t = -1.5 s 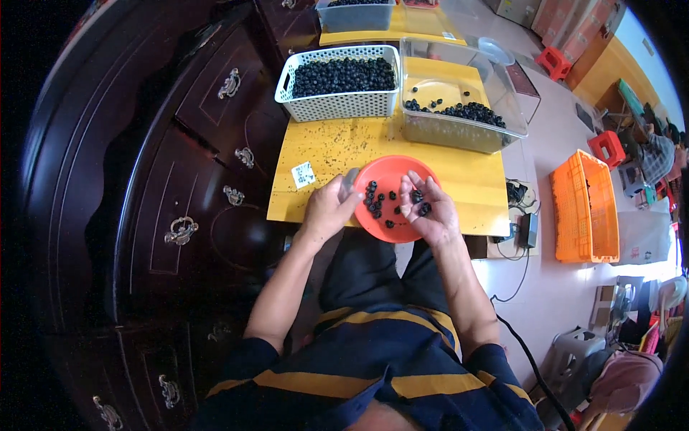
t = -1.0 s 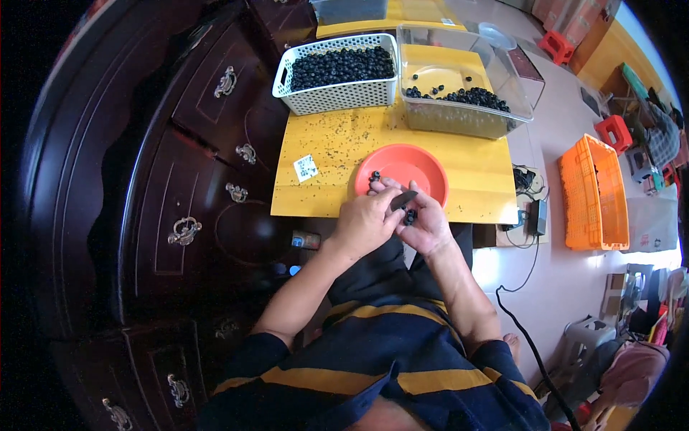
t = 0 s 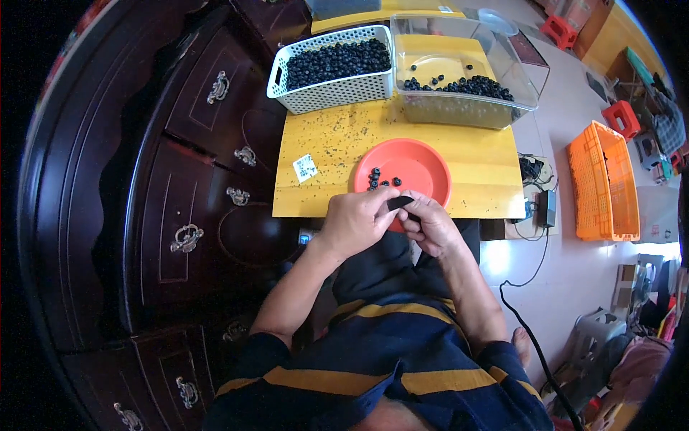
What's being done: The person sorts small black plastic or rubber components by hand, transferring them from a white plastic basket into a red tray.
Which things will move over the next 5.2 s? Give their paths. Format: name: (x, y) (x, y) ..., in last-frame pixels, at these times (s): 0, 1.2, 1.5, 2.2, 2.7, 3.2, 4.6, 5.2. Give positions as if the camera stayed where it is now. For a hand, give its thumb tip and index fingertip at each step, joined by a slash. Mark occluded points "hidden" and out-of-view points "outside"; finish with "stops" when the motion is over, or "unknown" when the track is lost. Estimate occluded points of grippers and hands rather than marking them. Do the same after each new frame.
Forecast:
small knife with blue handle: (396, 204) (393, 203) (394, 201) (394, 200) (393, 196) (395, 195) (319, 71) (399, 213)
left hand: (393, 208)/(393, 193) (405, 219)/(383, 202) (404, 215)/(383, 201) (404, 212)/(380, 203) (405, 209)/(380, 195) (404, 206)/(381, 197) (344, 96)/(331, 92) (400, 224)/(399, 204)
right hand: (406, 194)/(403, 204) (407, 201)/(405, 207) (407, 199)/(406, 208) (407, 195)/(403, 200) (407, 194)/(401, 200) (409, 194)/(403, 200) (415, 189)/(394, 186) (405, 192)/(385, 189)

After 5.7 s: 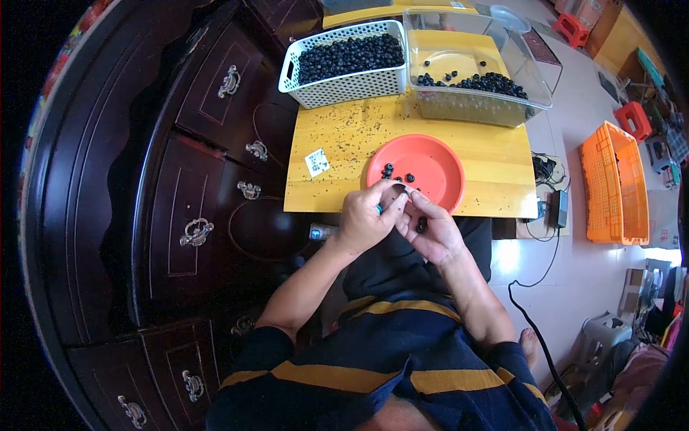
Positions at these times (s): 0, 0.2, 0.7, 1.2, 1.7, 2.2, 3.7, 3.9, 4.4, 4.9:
small knife with blue handle: (389, 197) (387, 195) (383, 184) (402, 205) (399, 198) (399, 197) (417, 227) (416, 224) (403, 214) (403, 212)
left hand: (406, 199)/(401, 190) (402, 199)/(401, 195) (401, 198)/(397, 194) (410, 216)/(393, 204) (410, 209)/(393, 196) (410, 206)/(389, 200) (416, 237)/(414, 217) (410, 231)/(409, 215) (399, 220)/(397, 205) (404, 222)/(401, 202)
right hand: (420, 191)/(402, 186) (419, 194)/(402, 193) (420, 193)/(407, 202) (415, 199)/(400, 203) (416, 193)/(409, 203) (416, 194)/(408, 201) (415, 193)/(394, 189) (414, 194)/(397, 188) (410, 207)/(402, 207) (415, 199)/(406, 211)

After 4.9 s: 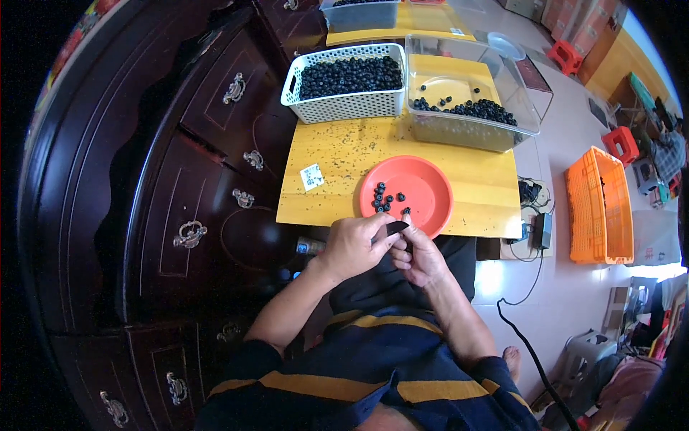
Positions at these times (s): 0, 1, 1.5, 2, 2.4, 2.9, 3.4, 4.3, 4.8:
small knife with blue handle: (394, 228) (368, 212) (393, 225) (395, 227) (389, 218) (351, 136) (392, 208) (389, 224) (379, 227)
handful of small black components: hidden hidden hidden hidden hidden (404, 243) (402, 221) hidden hidden
left hand: (394, 237)/(392, 219) (387, 230)/(387, 222) (402, 242)/(380, 225) (401, 238)/(381, 224) (399, 233)/(387, 217) (361, 164)/(345, 149) (393, 225)/(394, 200) (398, 230)/(400, 213) (394, 230)/(399, 213)
right hand: (405, 217)/(396, 228) (412, 215)/(400, 227) (398, 224)/(389, 224) (401, 218)/(391, 224) (399, 217)/(390, 226) (411, 215)/(393, 216) (426, 205)/(398, 202) (406, 216)/(394, 213) (405, 219)/(394, 216)

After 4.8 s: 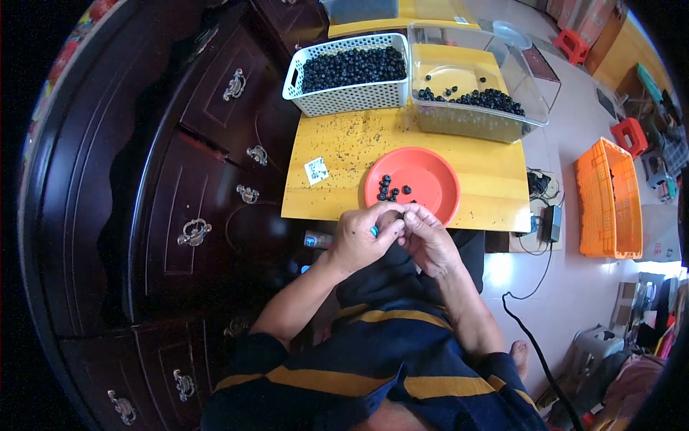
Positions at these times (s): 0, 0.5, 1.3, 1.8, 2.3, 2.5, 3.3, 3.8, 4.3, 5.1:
small knife with blue handle: (384, 221) (384, 223) (391, 209) (396, 216) (400, 213) (405, 210) (394, 183) (354, 142) (365, 186) (367, 186)
left hand: (399, 224)/(404, 207) (399, 221)/(395, 215) (404, 230)/(387, 213) (410, 236)/(386, 217) (408, 225)/(387, 210) (410, 220)/(391, 207) (395, 194)/(387, 182) (368, 154)/(353, 137) (375, 196)/(373, 193) (376, 198)/(377, 194)
right hand: (411, 212)/(399, 210) (412, 210)/(398, 206) (411, 214)/(402, 211) (412, 218)/(402, 213) (413, 214)/(406, 207) (416, 208)/(410, 200) (408, 209)/(406, 201) (399, 201)/(403, 179) (381, 223)/(382, 200) (399, 236)/(402, 226)

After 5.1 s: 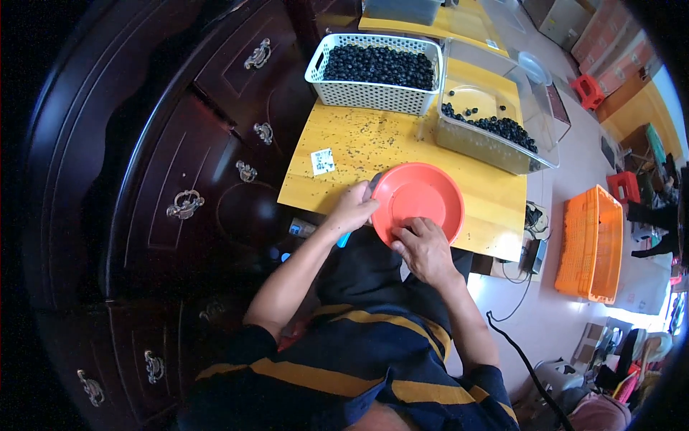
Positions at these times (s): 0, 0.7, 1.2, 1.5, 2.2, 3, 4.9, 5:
small knife with blue handle: (370, 187) (371, 190) (371, 187) (371, 186) (368, 189) (389, 203) (416, 220) (416, 220)
left hand: (377, 201)/(379, 198) (377, 201)/(377, 199) (378, 202)/(378, 198) (378, 202)/(382, 197) (376, 202)/(379, 200) (396, 216)/(396, 199) (424, 241)/(408, 220) (424, 242)/(407, 221)
right hand: (397, 244)/(401, 235) (395, 238)/(403, 232) (395, 214)/(406, 213) (404, 199)/(412, 205) (445, 174)/(432, 184) (419, 206)/(402, 208) (429, 222)/(417, 226) (428, 223)/(417, 227)

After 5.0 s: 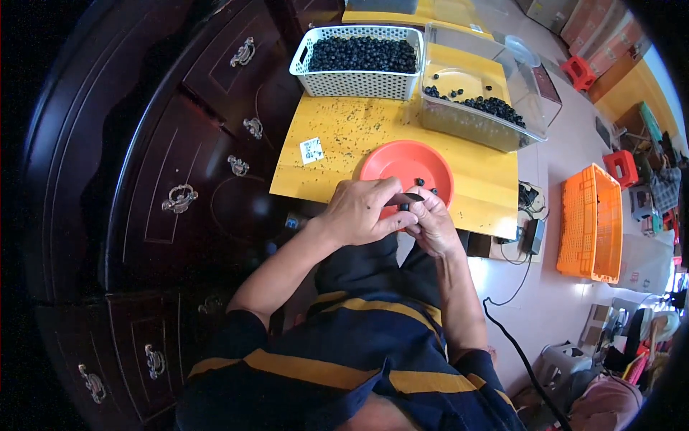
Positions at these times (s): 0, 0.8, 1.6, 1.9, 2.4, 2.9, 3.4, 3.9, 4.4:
small knife with blue handle: (403, 198) (403, 194) (403, 193) (375, 112) (402, 193) (388, 194) (380, 196) (375, 188) (392, 194)
bunch of small black components: hidden hidden hidden (422, 210) (413, 203) (413, 210) (410, 217) hidden hidden
left hand: (413, 219)/(394, 199) (415, 213)/(388, 199) (406, 204)/(397, 188) (388, 128)/(377, 115) (405, 210)/(404, 189) (405, 204)/(404, 191) (397, 197)/(403, 189) (394, 195)/(395, 189) (404, 211)/(385, 193)
right hand: (416, 200)/(405, 205) (413, 195)/(409, 205) (408, 188)/(406, 199) (429, 182)/(414, 183) (433, 177)/(405, 170) (425, 184)/(402, 180) (415, 191)/(400, 193) (411, 191)/(399, 199) (406, 192)/(397, 196)

